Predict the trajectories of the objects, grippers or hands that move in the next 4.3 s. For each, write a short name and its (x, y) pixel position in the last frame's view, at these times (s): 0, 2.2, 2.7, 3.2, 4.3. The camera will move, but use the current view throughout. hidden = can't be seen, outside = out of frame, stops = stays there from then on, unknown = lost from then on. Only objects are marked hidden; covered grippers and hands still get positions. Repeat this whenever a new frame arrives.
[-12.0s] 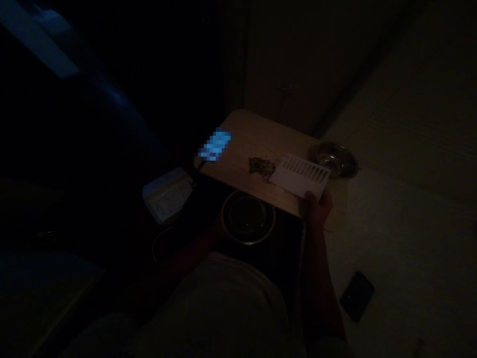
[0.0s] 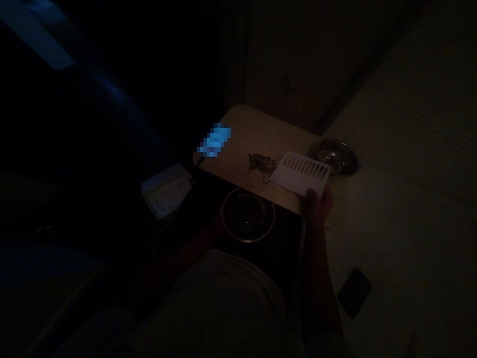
white slotted plastic scraper: (301, 175) (295, 179) (292, 182) (295, 177) (300, 173)

